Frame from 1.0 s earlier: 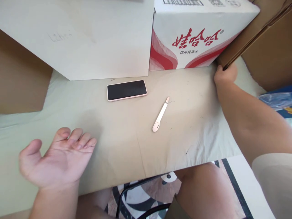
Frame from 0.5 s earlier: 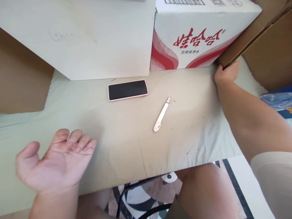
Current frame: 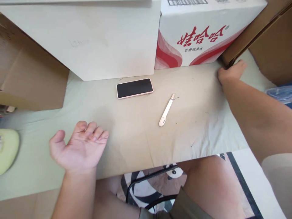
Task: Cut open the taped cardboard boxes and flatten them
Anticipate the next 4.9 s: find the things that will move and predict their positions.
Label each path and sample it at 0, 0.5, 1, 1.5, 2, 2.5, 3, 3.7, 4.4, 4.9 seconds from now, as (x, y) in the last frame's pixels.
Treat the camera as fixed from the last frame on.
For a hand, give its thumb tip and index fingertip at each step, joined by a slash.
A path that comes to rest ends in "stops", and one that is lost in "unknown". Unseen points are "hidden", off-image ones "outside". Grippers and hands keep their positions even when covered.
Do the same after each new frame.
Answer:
small brown cardboard box with torn tape: (31, 72) (31, 72) (27, 70) (90, 122) (128, 122) (132, 128) (136, 125) (132, 127) (123, 126) (84, 90)
flattened brown cardboard box: (256, 41) (250, 57) stops
left hand: (58, 124)/(79, 132) (9, 145)/(34, 150) (4, 147)/(28, 155) outside (0, 170)/(81, 137) (78, 130)/(76, 119) (87, 131)/(91, 120) (88, 133)/(90, 120) (77, 133)/(80, 119) (70, 123)/(83, 121)

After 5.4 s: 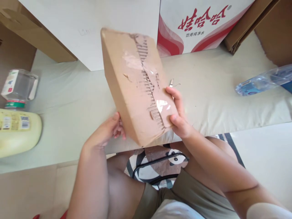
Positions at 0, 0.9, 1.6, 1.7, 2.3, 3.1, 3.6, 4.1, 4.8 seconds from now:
small brown cardboard box with torn tape: (139, 85) (127, 117) (130, 118) stops
white utility knife: (172, 85) (172, 85) (169, 95) (168, 95) (162, 101) (138, 128) (139, 127) (136, 127) (140, 128)
right hand: (167, 118)/(161, 88) (153, 125)/(140, 109) (161, 104)/(163, 100) (161, 103)/(163, 100) unknown

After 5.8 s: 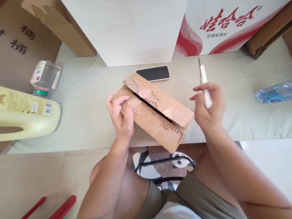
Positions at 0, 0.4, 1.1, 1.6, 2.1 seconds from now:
small brown cardboard box with torn tape: (154, 111) (155, 112) (132, 119) (141, 99) (144, 100)
white utility knife: (204, 85) (194, 96) (198, 96) stops
left hand: (130, 109)/(129, 99) (127, 107)/(128, 99) (98, 102)/(101, 95) (108, 101)/(112, 96) (115, 102)/(119, 104)
right hand: (198, 93)/(197, 89) (181, 104)/(184, 100) (164, 108)/(152, 120) (173, 105)/(171, 101) (173, 105)/(169, 92)

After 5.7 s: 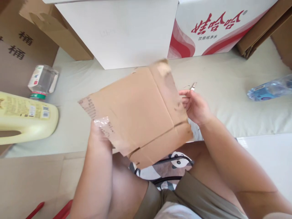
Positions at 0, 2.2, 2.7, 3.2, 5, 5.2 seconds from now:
small brown cardboard box with torn tape: (137, 114) outside outside stops
small brown cardboard box with ragged flaps: (64, 34) (64, 34) (64, 34) (64, 34) (140, 100) (133, 100)
left hand: (101, 103)/(110, 106) (96, 94)/(119, 100) (95, 96)/(116, 100) (71, 105)/(77, 124) (95, 104)/(104, 90) (93, 105)/(104, 92)
right hand: (186, 89)/(177, 97) outside unknown

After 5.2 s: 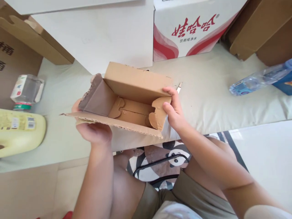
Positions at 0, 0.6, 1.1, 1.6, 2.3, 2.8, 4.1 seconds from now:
small brown cardboard box with ragged flaps: (125, 103) (140, 95) (139, 104) (139, 104) (141, 106) (142, 106) (128, 103)
left hand: (74, 113)/(88, 99) (89, 107)/(92, 112) (92, 106)/(93, 102) (94, 105)/(93, 100) (92, 107)/(92, 109) (96, 110)/(102, 102) (79, 110)/(82, 103)
right hand: (164, 103)/(162, 91) (161, 104)/(173, 74) (162, 104)/(158, 98) (162, 107)/(158, 102) (163, 107)/(158, 103) (166, 108)/(159, 99) (158, 106)/(152, 98)

